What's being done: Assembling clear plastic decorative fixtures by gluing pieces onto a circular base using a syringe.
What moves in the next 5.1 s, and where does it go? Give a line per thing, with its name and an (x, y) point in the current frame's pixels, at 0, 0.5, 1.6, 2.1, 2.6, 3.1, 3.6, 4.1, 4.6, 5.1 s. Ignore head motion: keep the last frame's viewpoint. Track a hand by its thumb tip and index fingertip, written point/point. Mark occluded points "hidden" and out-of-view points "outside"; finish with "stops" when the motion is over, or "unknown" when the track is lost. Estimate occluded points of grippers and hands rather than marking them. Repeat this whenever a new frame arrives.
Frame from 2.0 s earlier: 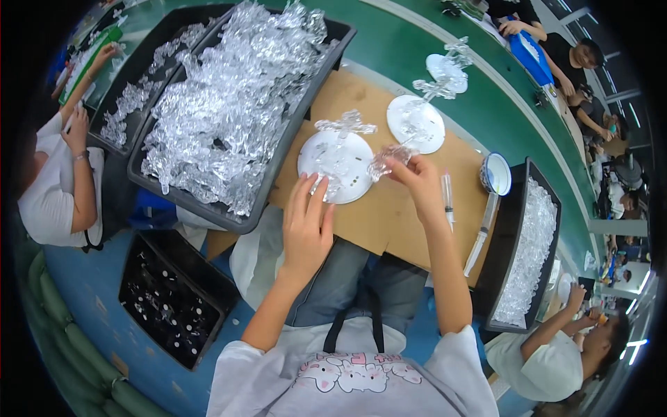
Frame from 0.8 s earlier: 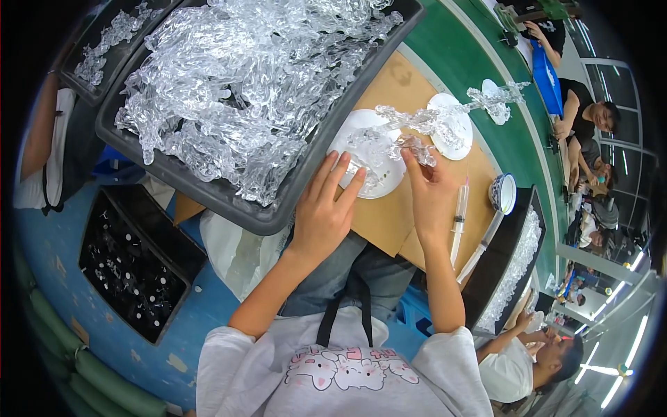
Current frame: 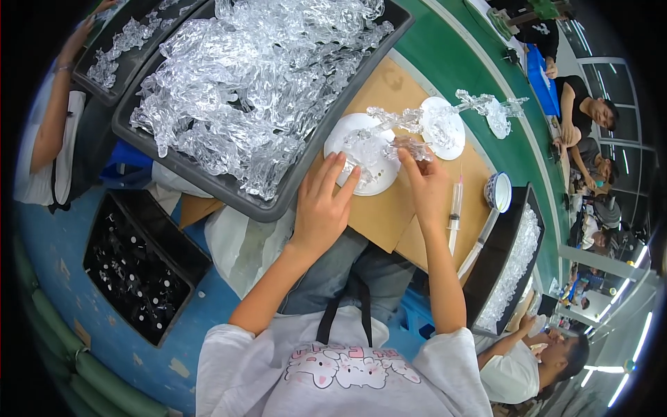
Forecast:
clear plastic figurine: (412, 149) (409, 154) (414, 149) (406, 150) (416, 150) (410, 150) (401, 148) (394, 148) stops
clear plastic figurine: hidden hidden hidden hidden hidden hidden hidden hidden (496, 158) (491, 145)
right hand: (402, 152)/(406, 142) (402, 156)/(406, 145) (412, 152)/(415, 141) (403, 155)/(409, 146) (420, 149)/(418, 144) (405, 154)/(411, 143) (398, 155)/(406, 138) (445, 226)/(458, 209) (497, 170)/(501, 156) (491, 146)/(488, 137)

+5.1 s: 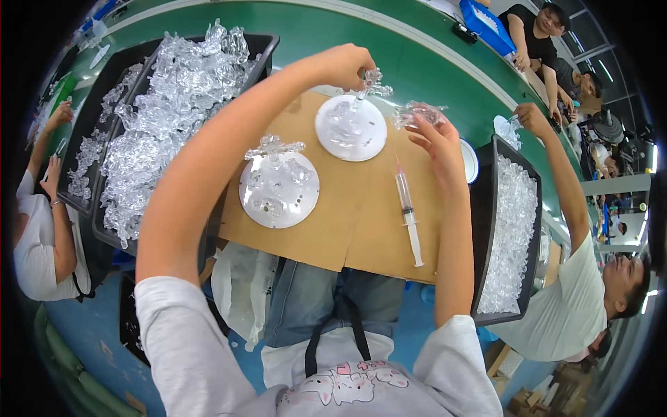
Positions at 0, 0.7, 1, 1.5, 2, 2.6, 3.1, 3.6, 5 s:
white round base with clear cross: (351, 125) (343, 138) stops
clear plastic figurine: (419, 116) (385, 126) (375, 128) (365, 131) stops
left hand: (362, 90)/(364, 84) (360, 96)/(360, 92) (360, 98)/(360, 93) (315, 76)/(333, 59) (256, 290)/(272, 276) (280, 233)/(283, 217) (296, 212)/(292, 202) (287, 206)/(281, 204) (292, 211)/(293, 205)
right hand: (418, 116)/(416, 108) (382, 127)/(388, 125) (368, 133)/(378, 125) (443, 201)/(451, 178) (492, 240)/(498, 230) (308, 204)/(311, 191) (305, 205)/(308, 190) (510, 226)/(511, 217) (356, 159)/(361, 151)

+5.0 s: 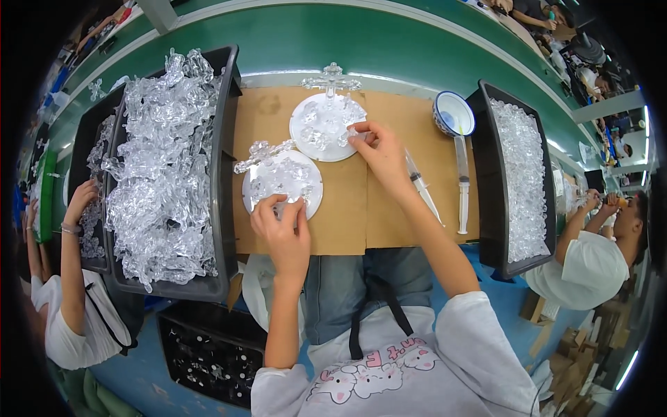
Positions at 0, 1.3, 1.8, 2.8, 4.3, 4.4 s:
white round base with clear cross: (281, 183) (282, 191) (291, 199) (293, 202) hidden hidden
syringe with pink needle: (419, 183) (416, 220) (394, 250) (393, 247) (398, 251) (399, 252)
left hand: (302, 209)/(301, 203) (305, 229)/(297, 211) (314, 242)/(305, 220) (316, 245)/(308, 222) unknown
right hand: (351, 140)/(354, 131) (421, 242)/(420, 215) (416, 273)/(404, 261) (423, 270)/(408, 260) (430, 275)/(414, 268) (431, 276)/(415, 268)

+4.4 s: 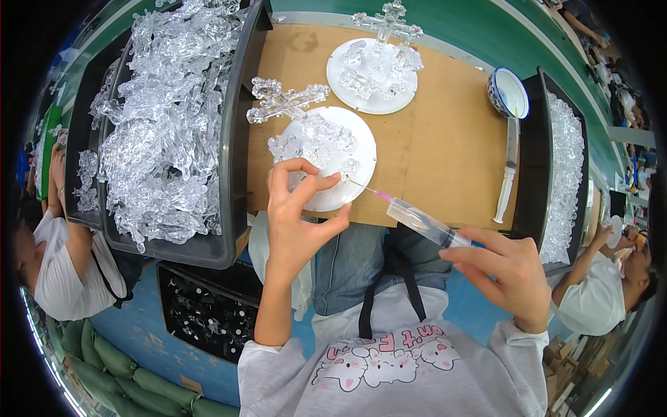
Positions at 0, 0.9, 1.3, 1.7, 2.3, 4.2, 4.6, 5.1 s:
white round base with clear cross: hidden (325, 157) (323, 159) (323, 159) (321, 158) (317, 160) (300, 169) (299, 177)
syringe with pink needle: (440, 235) (445, 232) (441, 219) (424, 207) (422, 208) (432, 195) (431, 193) (435, 188)
right hand: (467, 266)/(454, 256) (465, 259)/(456, 249) (459, 246)/(453, 234) (442, 235)/(435, 222) (438, 237)/(431, 223) (451, 223)/(446, 210) (458, 215)/(452, 205) (471, 208)/(464, 197)

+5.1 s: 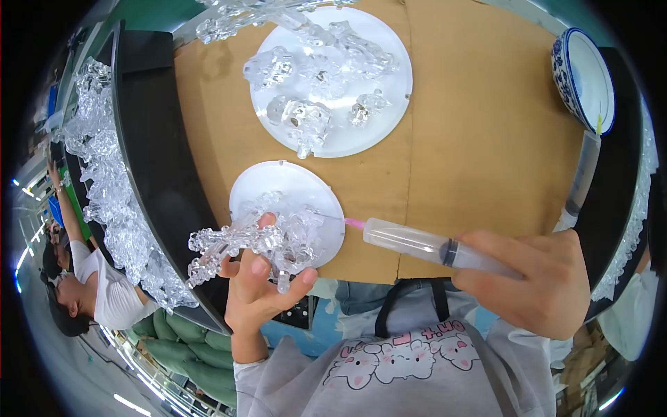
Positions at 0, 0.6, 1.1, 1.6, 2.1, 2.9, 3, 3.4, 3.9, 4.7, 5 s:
white round base with clear cross: (286, 217) (288, 217) (294, 215) (289, 218) (291, 218) (290, 218) (291, 217) (284, 213) (270, 252) hidden outside
syringe with pink needle: (443, 251) (442, 231) (473, 209) (425, 173) (357, 166) (342, 163) (344, 166) (472, 250) (480, 152) (500, 203) (500, 203)
left hand: (301, 268)/(295, 253) (314, 268)/(315, 263) (308, 259)/(331, 268) (318, 265)/(339, 274) (304, 260)/(334, 271) (302, 262)/(332, 267) (302, 261)/(333, 267) (303, 256)/(330, 249) (288, 272)/(253, 261) unknown
right hand: (489, 285)/(477, 279) (495, 275)/(487, 270) (534, 249)/(553, 257) (496, 212)/(516, 206) (456, 224)/(471, 204) (438, 212)/(447, 181) (436, 211)/(440, 182) (511, 289)/(496, 283) (490, 195)/(483, 173) unknown

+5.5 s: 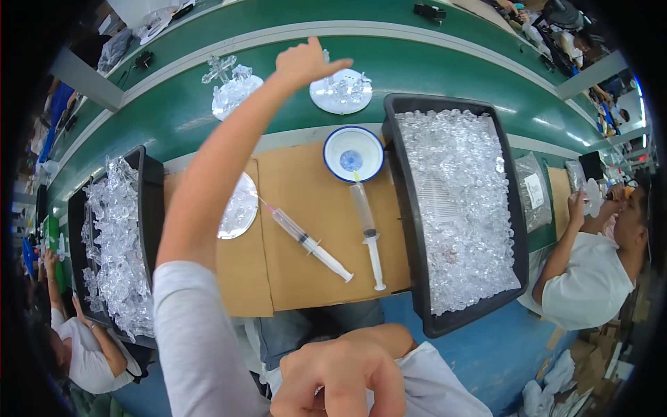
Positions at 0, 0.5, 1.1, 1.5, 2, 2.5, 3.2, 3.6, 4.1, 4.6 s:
white round base with clear cross: (238, 205) (238, 205) (238, 205) (238, 205) (229, 200) (230, 199) (227, 202) (223, 209) (221, 213) (218, 215)
white round base with clear cross: (341, 90) (316, 80) (217, 270) (206, 280) stops
syringe with pink needle: (308, 243) (308, 243) (302, 236) (309, 246) (300, 254) (289, 256) (276, 256) (285, 263) (274, 271) (284, 262)
left hand: (340, 65)/(311, 55) (263, 49)/(270, 33) (187, 268)/(187, 242) (204, 195)/(208, 164) (220, 168)/(226, 156) (220, 160)/(224, 152) (218, 163)/(221, 156) (214, 169)/(217, 164) (214, 176)/(219, 169) (213, 178)/(219, 171)
right hand: outside (388, 375)/(380, 375) (317, 257)/(304, 233) (326, 264)/(313, 253) (317, 271)/(308, 260) (306, 272)/(299, 260) (294, 273)/(294, 264) (304, 279)/(299, 271) (293, 285)/(290, 277) (303, 278)/(300, 269)

